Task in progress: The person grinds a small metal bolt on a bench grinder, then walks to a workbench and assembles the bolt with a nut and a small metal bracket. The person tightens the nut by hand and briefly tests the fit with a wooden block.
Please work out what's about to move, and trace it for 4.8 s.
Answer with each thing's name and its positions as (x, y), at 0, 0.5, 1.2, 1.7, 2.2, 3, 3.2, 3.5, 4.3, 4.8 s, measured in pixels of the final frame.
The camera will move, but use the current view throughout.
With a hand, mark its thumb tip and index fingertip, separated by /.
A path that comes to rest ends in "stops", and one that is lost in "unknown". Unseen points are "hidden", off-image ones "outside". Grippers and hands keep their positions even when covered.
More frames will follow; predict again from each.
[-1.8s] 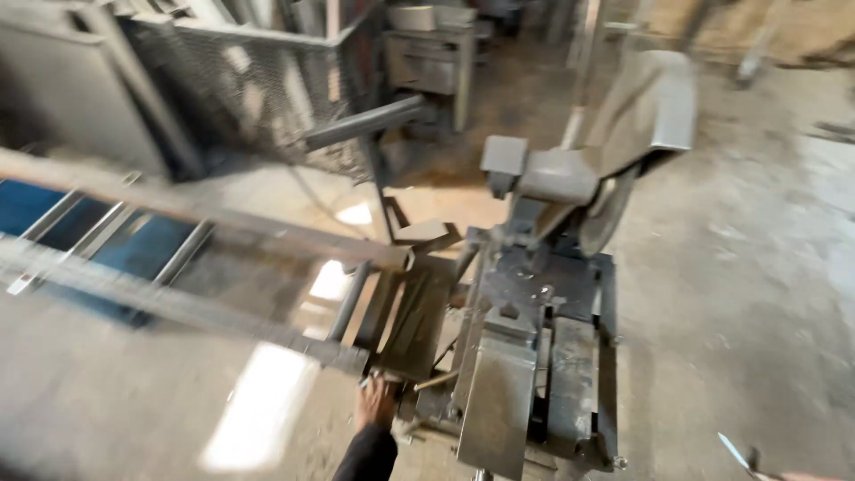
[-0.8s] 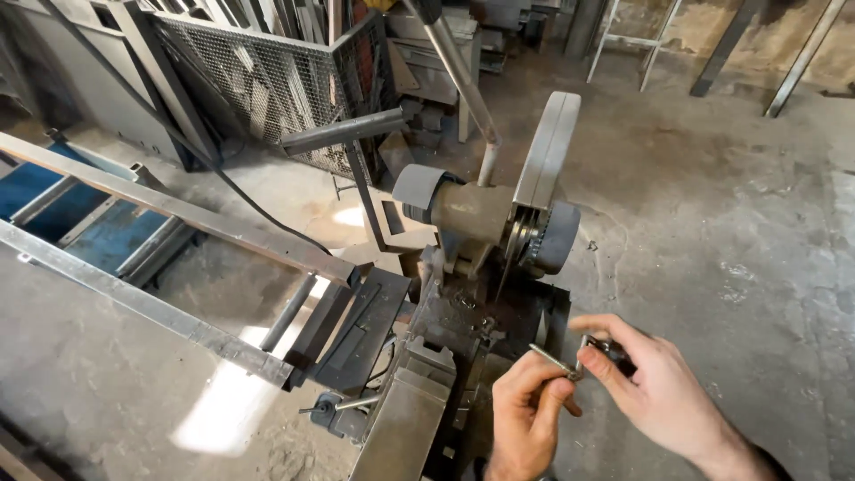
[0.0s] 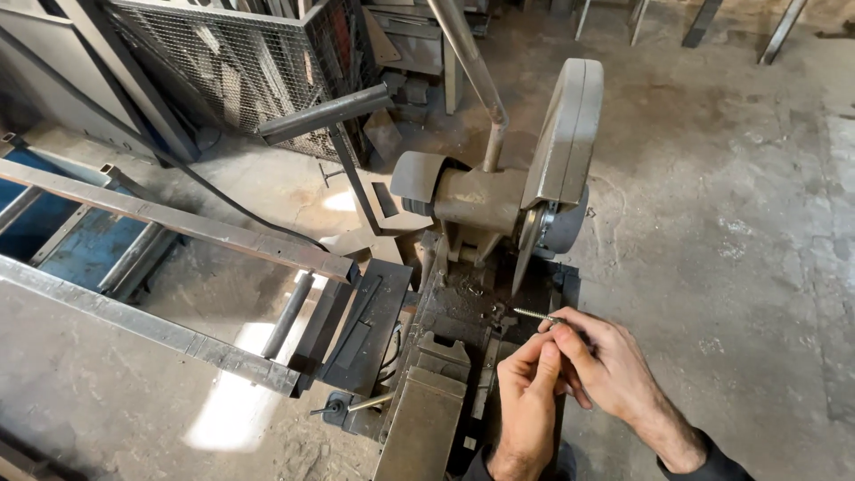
bent metal bracket with bolt: (553, 321) (540, 316) (533, 316) (532, 308) stops
left hand: (554, 343)/(575, 328) (548, 342)/(554, 327) (535, 335)/(532, 324) (536, 332)/(542, 319) (535, 330)/(540, 320) (537, 326)/(541, 322) stops
right hand: (555, 330)/(542, 338) (553, 324)/(535, 335) (551, 320)/(550, 356) (551, 310)/(549, 354) (550, 307)/(549, 355) (549, 305)/(550, 354) (549, 305)/(553, 353) (549, 304)/(550, 347) stops

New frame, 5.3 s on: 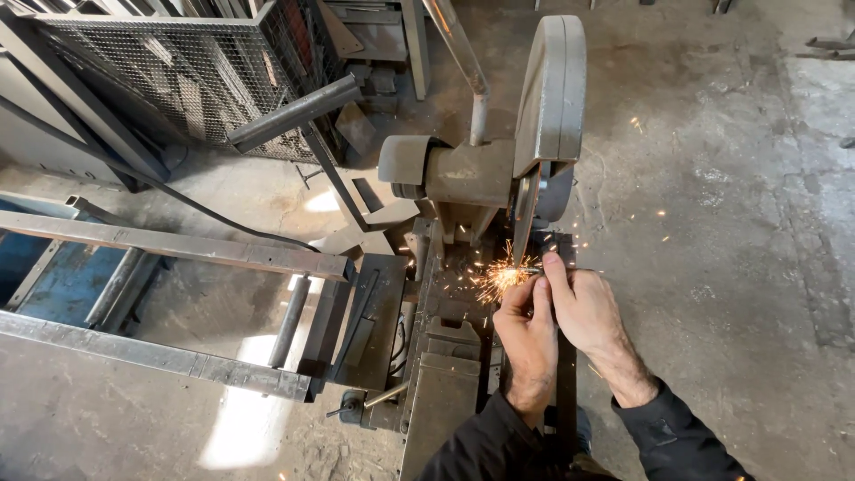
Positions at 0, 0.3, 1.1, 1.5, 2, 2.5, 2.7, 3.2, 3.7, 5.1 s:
bent metal bracket with bolt: (536, 270) (537, 273) (555, 289) (555, 316) (565, 335) (572, 339) (569, 326) (559, 282) (541, 280) (546, 286)
left hand: (547, 285)/(551, 277) (548, 290)/(547, 278) (551, 309)/(553, 294) (539, 318)/(528, 323) (523, 330)/(490, 310) (501, 312)/(501, 324) (512, 323)/(511, 331) (522, 343)/(522, 348) (509, 347)/(510, 353) (531, 318)/(528, 310)
right hand: (551, 261)/(559, 303) (551, 261)/(554, 303) (570, 291)/(546, 301) (569, 324)/(542, 325) (589, 335)/(549, 347) (602, 329)/(557, 353) (605, 315)/(552, 339) (564, 295)/(558, 278) (529, 299)/(543, 272) (546, 301)/(538, 282)

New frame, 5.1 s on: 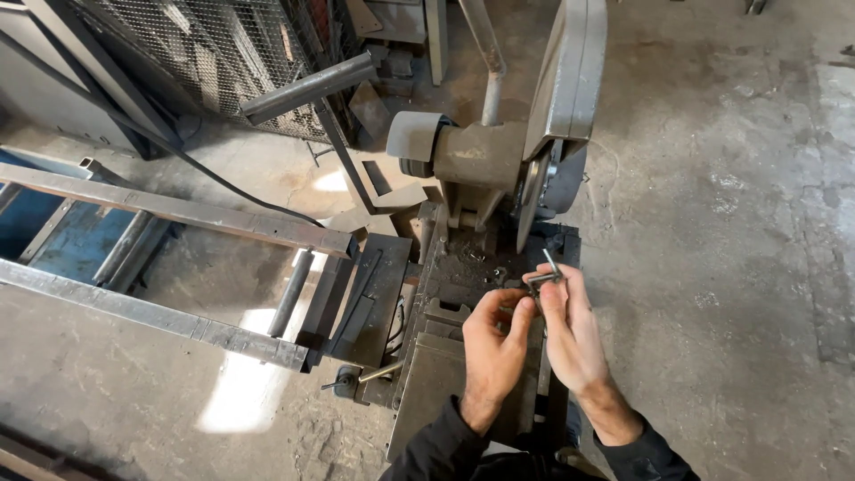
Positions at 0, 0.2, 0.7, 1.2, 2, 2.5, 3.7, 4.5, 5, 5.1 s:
bent metal bracket with bolt: (548, 274) (543, 272) (528, 275) (554, 307) (558, 298) (551, 288) (535, 271) (566, 310) (575, 317) (575, 317)
left hand: (530, 305)/(527, 297) (533, 303)/(531, 298) (519, 308)/(518, 303) (535, 327)/(526, 322) (552, 315)/(553, 320) (545, 294)/(543, 297) (531, 281)/(533, 295) (568, 319)/(548, 295) (577, 324)/(555, 304) (576, 323)/(554, 305)
right hand: (547, 289)/(540, 271) (534, 290)/(537, 268) (531, 282)/(522, 269) (576, 275)/(534, 286) (542, 362)/(582, 285) (539, 327)/(573, 266) (529, 305)/(544, 265) (595, 325)/(558, 300) (614, 324)/(569, 315) (612, 324)/(566, 306)

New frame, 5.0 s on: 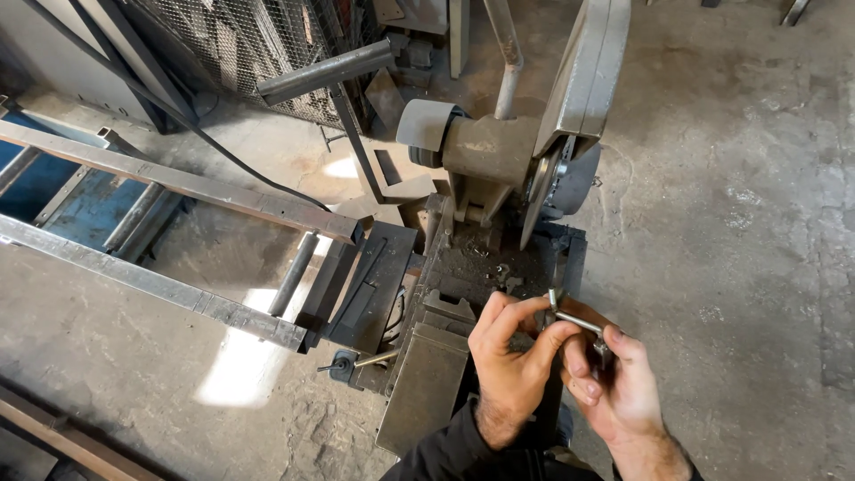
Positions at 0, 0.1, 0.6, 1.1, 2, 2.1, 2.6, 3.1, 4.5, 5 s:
bent metal bracket with bolt: (572, 318) (572, 318) (580, 319) (589, 319) (543, 277) (541, 276) (551, 284) (566, 328) hidden hidden
left hand: (573, 324)/(552, 303) (572, 323)/(552, 304) (574, 320)/(556, 307) (581, 318)/(561, 307) (540, 288)/(534, 277) (539, 288)/(534, 277) (541, 305)/(537, 291) (569, 338)/(555, 324) (547, 307)/(540, 305) unknown
right hand: (611, 328)/(567, 315) (609, 328)/(564, 307) (619, 331)/(564, 327) (590, 331)/(590, 307) (542, 285)/(543, 285) (543, 285)/(541, 285) (568, 282)/(559, 303) (579, 308)/(565, 328) unknown

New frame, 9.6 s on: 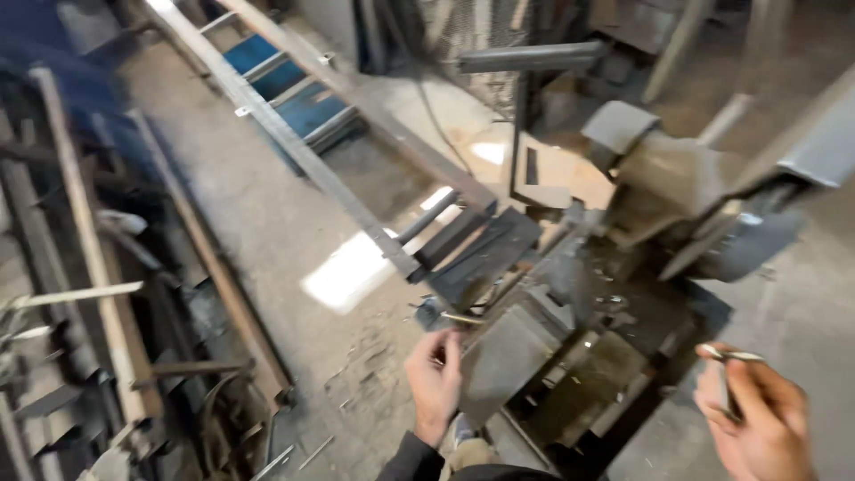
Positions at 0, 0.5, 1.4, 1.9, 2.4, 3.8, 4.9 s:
bent metal bracket with bolt: (725, 370) outside hidden hidden hidden hidden hidden
left hand: (455, 340)/(460, 335) (428, 321)/(435, 307) unknown
right hand: (733, 370)/(704, 353) outside unknown

